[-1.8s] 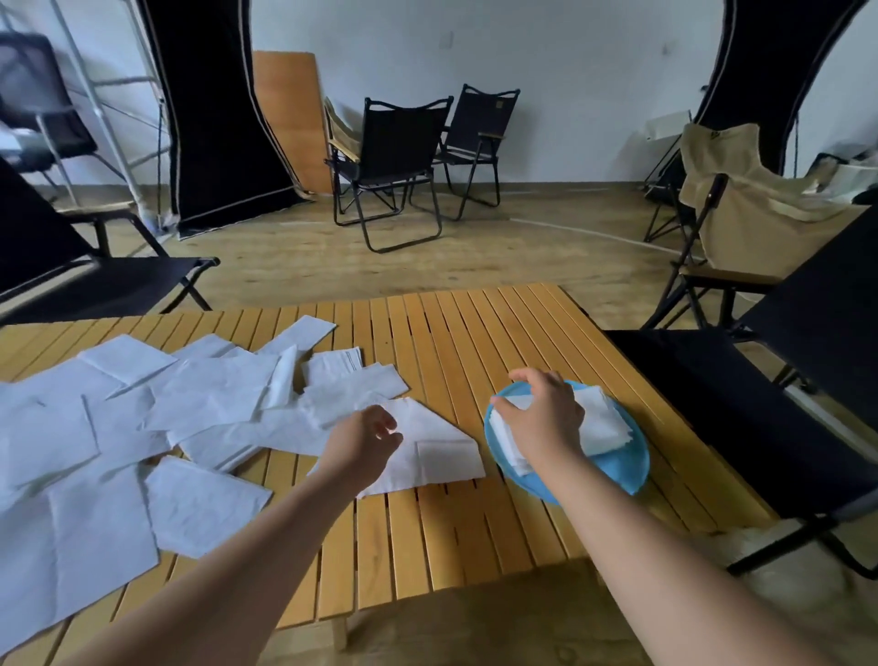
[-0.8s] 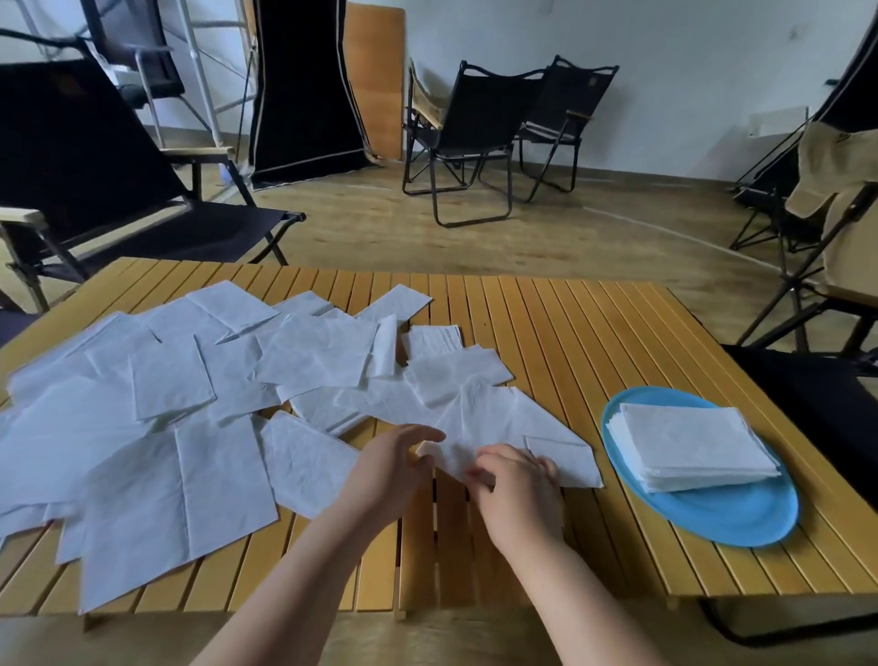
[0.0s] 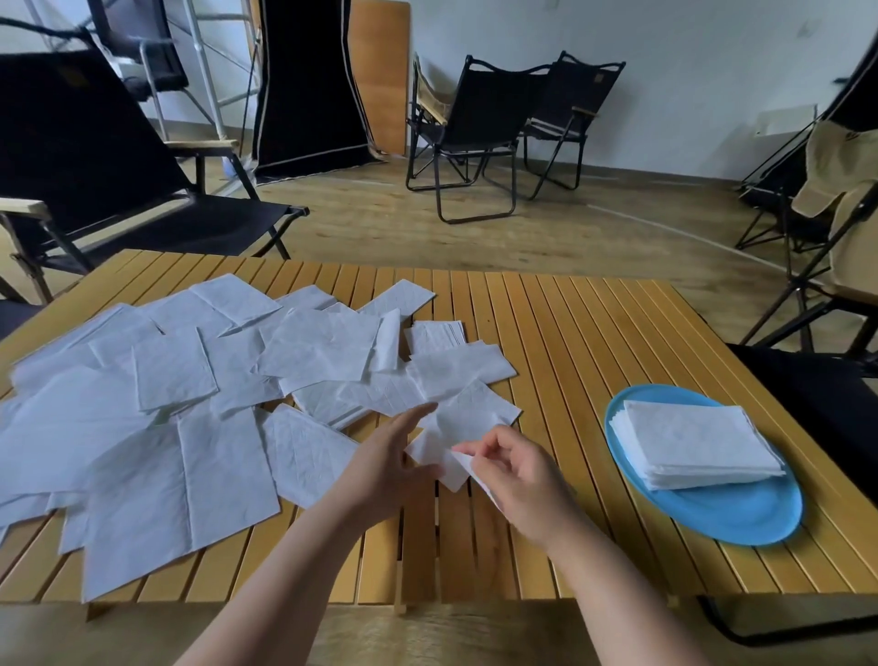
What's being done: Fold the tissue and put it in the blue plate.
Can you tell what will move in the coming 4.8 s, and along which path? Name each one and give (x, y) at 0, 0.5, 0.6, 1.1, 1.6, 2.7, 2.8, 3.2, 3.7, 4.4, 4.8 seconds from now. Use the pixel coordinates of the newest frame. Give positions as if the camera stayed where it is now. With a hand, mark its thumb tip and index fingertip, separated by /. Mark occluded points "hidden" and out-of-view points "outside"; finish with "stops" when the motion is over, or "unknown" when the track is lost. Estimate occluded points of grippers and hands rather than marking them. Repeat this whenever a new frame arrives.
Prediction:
white tissue: (460, 460) (476, 464) (466, 461) (460, 455) (458, 458) (694, 412) (703, 417) (690, 434) (682, 437) (697, 437) (697, 437)
left hand: (441, 468)/(436, 402) (422, 425)/(436, 415) (413, 418)/(427, 412) (420, 443)/(428, 420) (422, 430)/(418, 430) (636, 385)/(637, 355) (648, 389)/(650, 356) (649, 391)/(645, 360) (655, 424)/(652, 400) (458, 426)/(449, 386) (415, 447)/(412, 420)
right hand: (467, 455)/(473, 465) (527, 410)/(513, 414) (492, 437)/(502, 410) (493, 447)/(498, 404) (502, 440)/(502, 428) (743, 366)/(757, 405) (752, 372)/(780, 417) (744, 400)/(753, 432) (718, 414)/(743, 406) (548, 401)/(573, 377) (475, 433)/(500, 410)

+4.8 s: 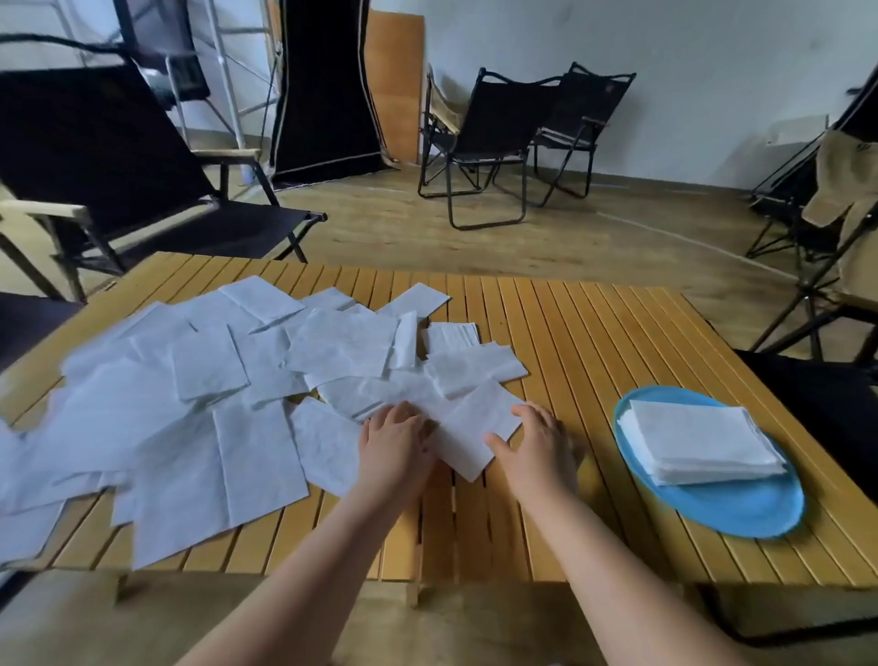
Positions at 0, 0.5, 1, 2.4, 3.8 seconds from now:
white tissue: (476, 427) (476, 422) (485, 412) (424, 445) (386, 423)
left hand: (433, 440)/(429, 415) (439, 440)/(436, 425) (451, 437)/(449, 439) (401, 403)/(448, 420) (385, 401)/(423, 409)
right hand: (490, 428)/(514, 407) (459, 459)/(471, 428) (447, 452)/(453, 438) (460, 428)/(457, 411) (458, 379)/(455, 380)

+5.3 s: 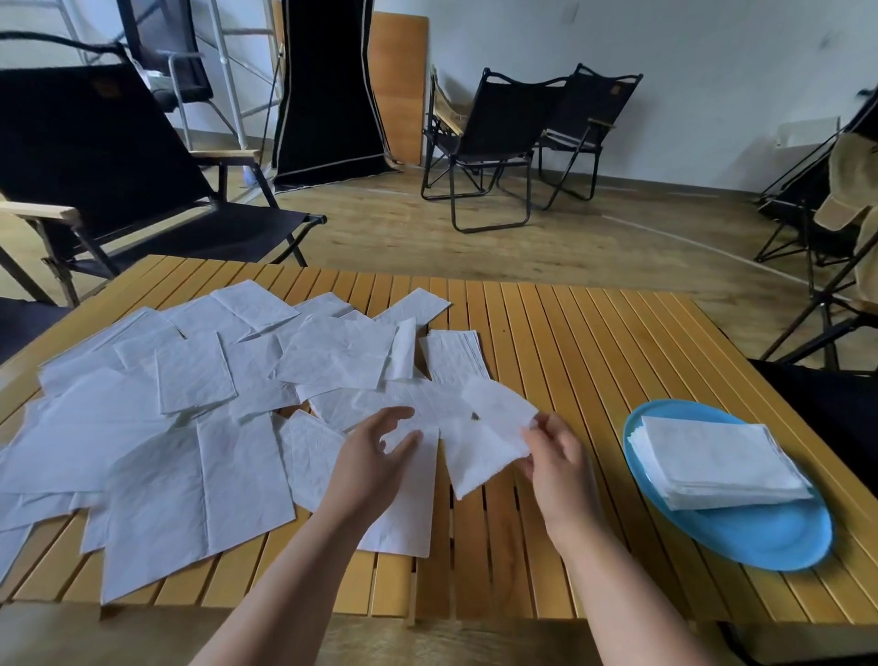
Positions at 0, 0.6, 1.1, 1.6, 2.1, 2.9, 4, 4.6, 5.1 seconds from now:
white tissue: (487, 434) (474, 453) (466, 451) (471, 438) (479, 458) (465, 483) (392, 495) (400, 538) (400, 538)
white tissue: hidden hidden hidden (484, 520) (484, 520) (484, 520) (479, 490) (500, 477) (464, 459)
left hand: (418, 429)/(414, 406) (432, 436)/(441, 438) (419, 416)/(422, 432) (427, 422)/(422, 401) (443, 432)/(439, 437) (465, 466)/(465, 473) (384, 454)/(382, 409) (427, 485)/(391, 449) (450, 438)/(453, 446)
right hand: (522, 420)/(513, 422) (519, 416)/(511, 415) (521, 417)/(510, 432) (524, 417)/(524, 410) (528, 420)/(523, 421) (492, 433)/(493, 445) (502, 464)/(509, 477) (516, 452)/(525, 463) (475, 443)/(481, 439)

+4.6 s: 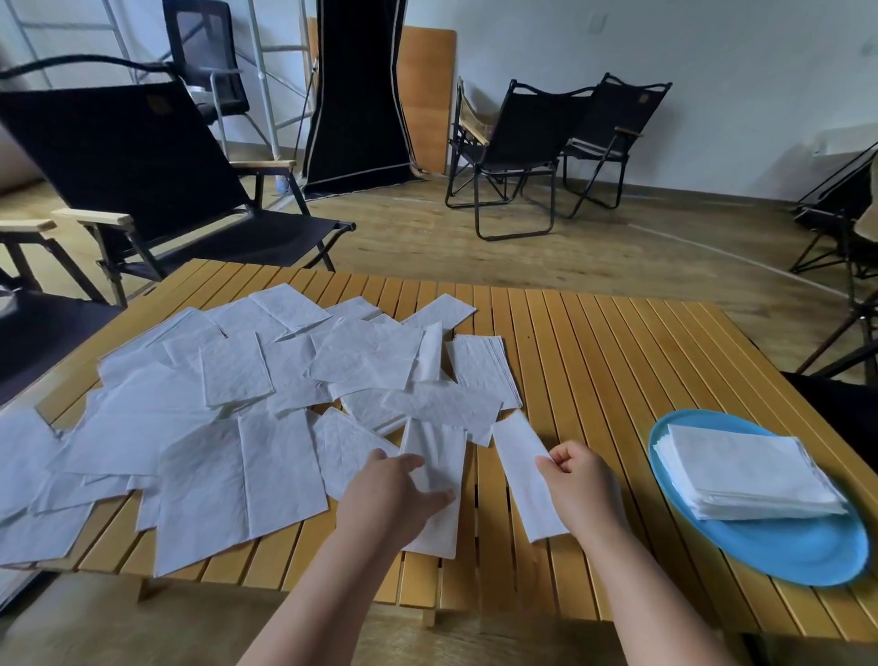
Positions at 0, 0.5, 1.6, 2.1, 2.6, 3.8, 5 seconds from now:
white tissue: (528, 474) (497, 453) (492, 465) (489, 453) (494, 428) (509, 460) (459, 435)
left hand: (454, 483)/(419, 447) (478, 438)/(480, 446) (474, 440)/(456, 419) (476, 444)/(490, 436) (419, 420)/(436, 415) (527, 515)/(510, 424) (438, 426)/(470, 428)
right hand: (540, 455)/(550, 467) (501, 443)/(507, 440) (511, 430)/(503, 428) (510, 431)/(501, 428) (569, 422)/(560, 427) (532, 429)/(526, 429) (527, 454)/(530, 429)

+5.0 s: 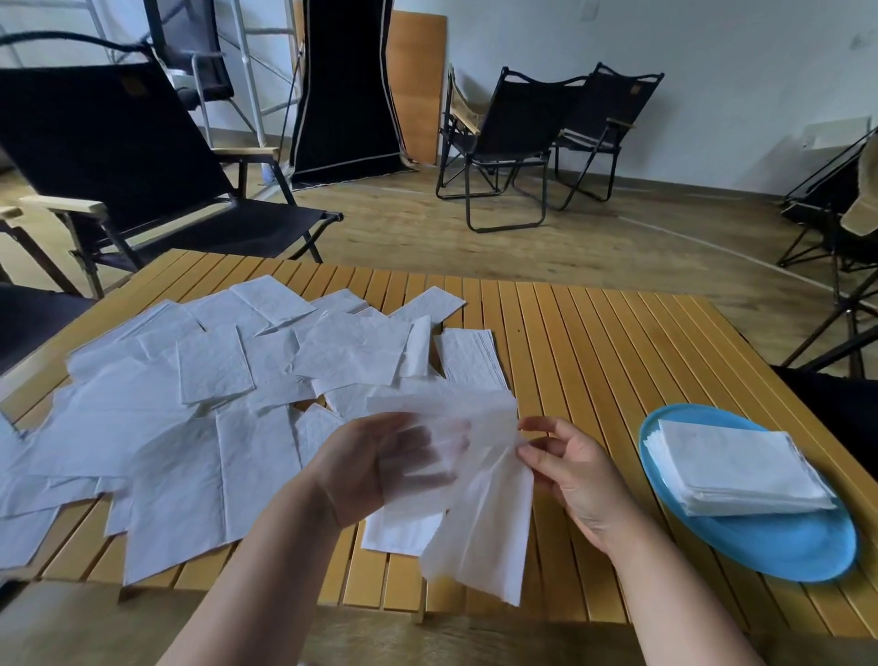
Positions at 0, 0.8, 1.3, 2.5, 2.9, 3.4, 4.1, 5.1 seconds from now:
white tissue: (442, 437) (433, 447) (468, 446) (464, 436) (466, 434) (468, 447) (465, 480) (420, 476)
white tissue: (486, 536) (512, 497) stops
left hand: (423, 424)/(457, 425) (411, 416)/(446, 415) (401, 429)/(417, 428) (426, 417)/(429, 402) (425, 417)/(429, 406) (426, 421)/(429, 416) (466, 443)/(470, 456) (399, 454)/(389, 416)
right hand: (516, 452)/(519, 426) (513, 414)/(489, 430) (531, 424)/(523, 412) (534, 423)/(529, 417) (536, 421)/(533, 414) (526, 424)/(536, 413) (499, 437)/(485, 418) (442, 459)/(451, 441)

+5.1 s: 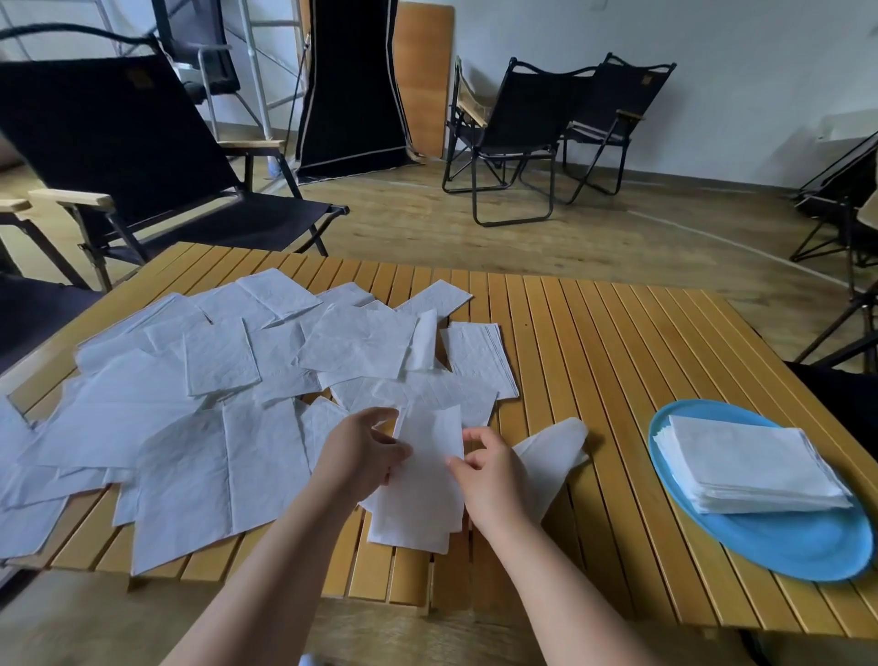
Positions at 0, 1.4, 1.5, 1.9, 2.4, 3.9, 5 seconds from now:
white tissue: (427, 470) (426, 498) stops
white tissue: (549, 460) (522, 473) (522, 467) (497, 402) (492, 410) (498, 431) (481, 463)
left hand: (405, 448)/(395, 409) (431, 432)/(429, 412) (436, 425)/(436, 418) (450, 411)/(451, 402) (447, 395)/(443, 372) (453, 421)/(465, 412) (485, 424)/(478, 444)
right hand: (448, 453)/(457, 435) (568, 416)/(575, 392) (563, 407)/(569, 385) (549, 400)/(557, 393) (552, 412)/(558, 400) (540, 427)/(538, 417) (533, 423)/(504, 420)

